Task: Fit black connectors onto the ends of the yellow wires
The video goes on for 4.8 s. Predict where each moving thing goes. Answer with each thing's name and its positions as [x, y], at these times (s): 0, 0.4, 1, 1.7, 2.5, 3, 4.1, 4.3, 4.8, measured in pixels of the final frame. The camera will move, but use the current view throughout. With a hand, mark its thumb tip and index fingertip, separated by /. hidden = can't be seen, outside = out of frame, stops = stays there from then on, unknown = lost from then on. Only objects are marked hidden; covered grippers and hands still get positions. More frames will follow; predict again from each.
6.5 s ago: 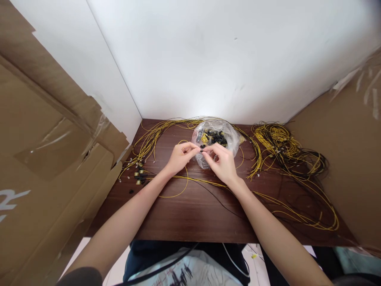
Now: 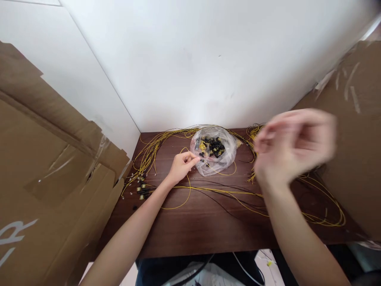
right hand: [265, 127]/[260, 122] [205, 157]/[206, 165] [205, 163]/[201, 162] [206, 162]/[202, 160] [210, 159]/[207, 156] [209, 161]/[206, 158] [207, 163]/[203, 161] stops

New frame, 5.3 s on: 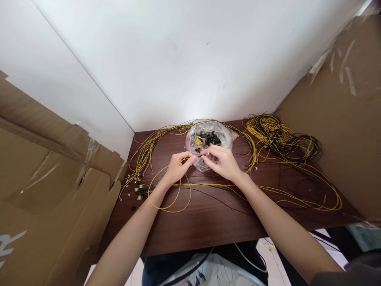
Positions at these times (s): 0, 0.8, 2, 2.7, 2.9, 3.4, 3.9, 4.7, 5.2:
yellow wire: [190, 195] [190, 195] [190, 195] [190, 196] [190, 195] [178, 203] stops
small black connector: [200, 156] [202, 151] [209, 146] [208, 146] [204, 148] [197, 155] stops
left hand: [196, 157]/[196, 165] [196, 157]/[197, 163] [196, 156]/[197, 162] [195, 154]/[197, 158] [190, 150]/[194, 148] [197, 157]/[198, 151] [196, 155]/[196, 153] [198, 159]/[199, 156] [198, 159]/[199, 156]
right hand: [204, 157]/[201, 156] [206, 152]/[203, 150] [210, 148]/[210, 144] [209, 148]/[210, 143] [205, 152]/[205, 147] [198, 158]/[199, 151] [197, 157]/[199, 157] [199, 158]/[199, 158] [201, 159]/[199, 160]

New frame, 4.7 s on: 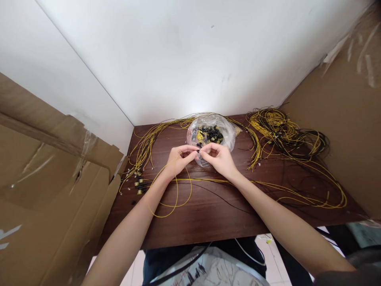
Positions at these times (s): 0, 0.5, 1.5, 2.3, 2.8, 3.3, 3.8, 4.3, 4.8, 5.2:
yellow wire: [177, 199] [177, 199] [178, 198] [179, 197] [147, 171] [149, 180] [213, 140] [225, 135] [227, 135] [228, 138]
small black connector: [198, 151] [198, 151] [198, 150] [192, 143] [197, 149] [200, 151] [195, 145] [196, 147] stops
left hand: [199, 154]/[201, 151] [199, 154]/[200, 151] [200, 154]/[199, 151] [193, 146]/[192, 144] [198, 154]/[198, 149] [198, 157]/[200, 152] [195, 150]/[195, 146] [196, 152]/[197, 148] stops
right hand: [200, 153]/[200, 153] [202, 154]/[201, 155] [205, 149]/[200, 149] [196, 165]/[193, 161] [193, 177]/[175, 156] [195, 163]/[181, 155] [235, 131]/[227, 143] [284, 124]/[290, 115] [278, 122]/[291, 109] [283, 123]/[270, 118]

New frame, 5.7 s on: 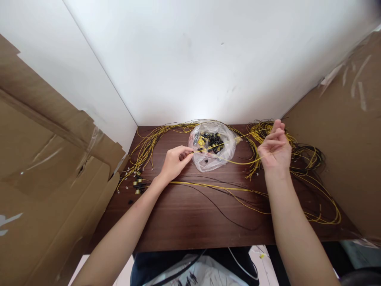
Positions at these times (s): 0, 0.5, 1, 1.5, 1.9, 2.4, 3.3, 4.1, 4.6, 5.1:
yellow wire: [232, 162] [229, 142] [229, 134] [238, 133] [238, 142] [247, 133] [248, 140] [241, 138] [243, 138] [243, 141]
small black connector: [193, 152] [182, 144] [164, 137] [160, 137] [166, 138] [170, 140] [180, 150] [186, 151] [189, 154] [188, 156]
small yellow connector insert: hidden hidden hidden hidden hidden hidden [204, 145] [189, 152] [190, 154] [190, 156]
left hand: [192, 155]/[195, 152] [182, 147]/[182, 144] [167, 138]/[164, 137] [162, 137]/[160, 137] [168, 139]/[166, 137] [172, 141]/[171, 140] [180, 152]/[181, 151] [189, 153]/[188, 150] [191, 155]/[189, 152] [191, 156]/[190, 154]
right hand: [279, 132]/[286, 126] [287, 136]/[287, 135] [291, 138]/[287, 129] [297, 135]/[300, 140] [253, 131]/[257, 141] [302, 115]/[303, 114] [206, 147]/[204, 149] [193, 155]/[191, 153] [193, 155]/[191, 155] [191, 157]/[190, 158]

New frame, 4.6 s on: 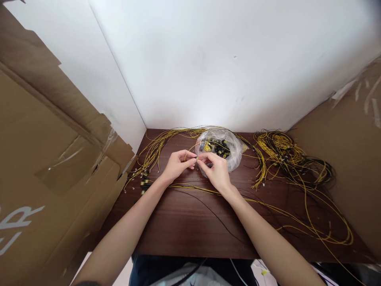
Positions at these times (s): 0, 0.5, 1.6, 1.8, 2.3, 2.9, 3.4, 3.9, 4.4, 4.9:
small black connector cap: hidden hidden hidden [205, 154] [206, 154] [202, 158] [200, 158] stops
right hand: [200, 161]/[198, 160] [198, 162]/[197, 163] [213, 154]/[209, 151] [211, 156]/[204, 152] [209, 156]/[207, 154] [203, 159]/[204, 160] [200, 161]/[200, 159] [202, 161]/[199, 161] stops

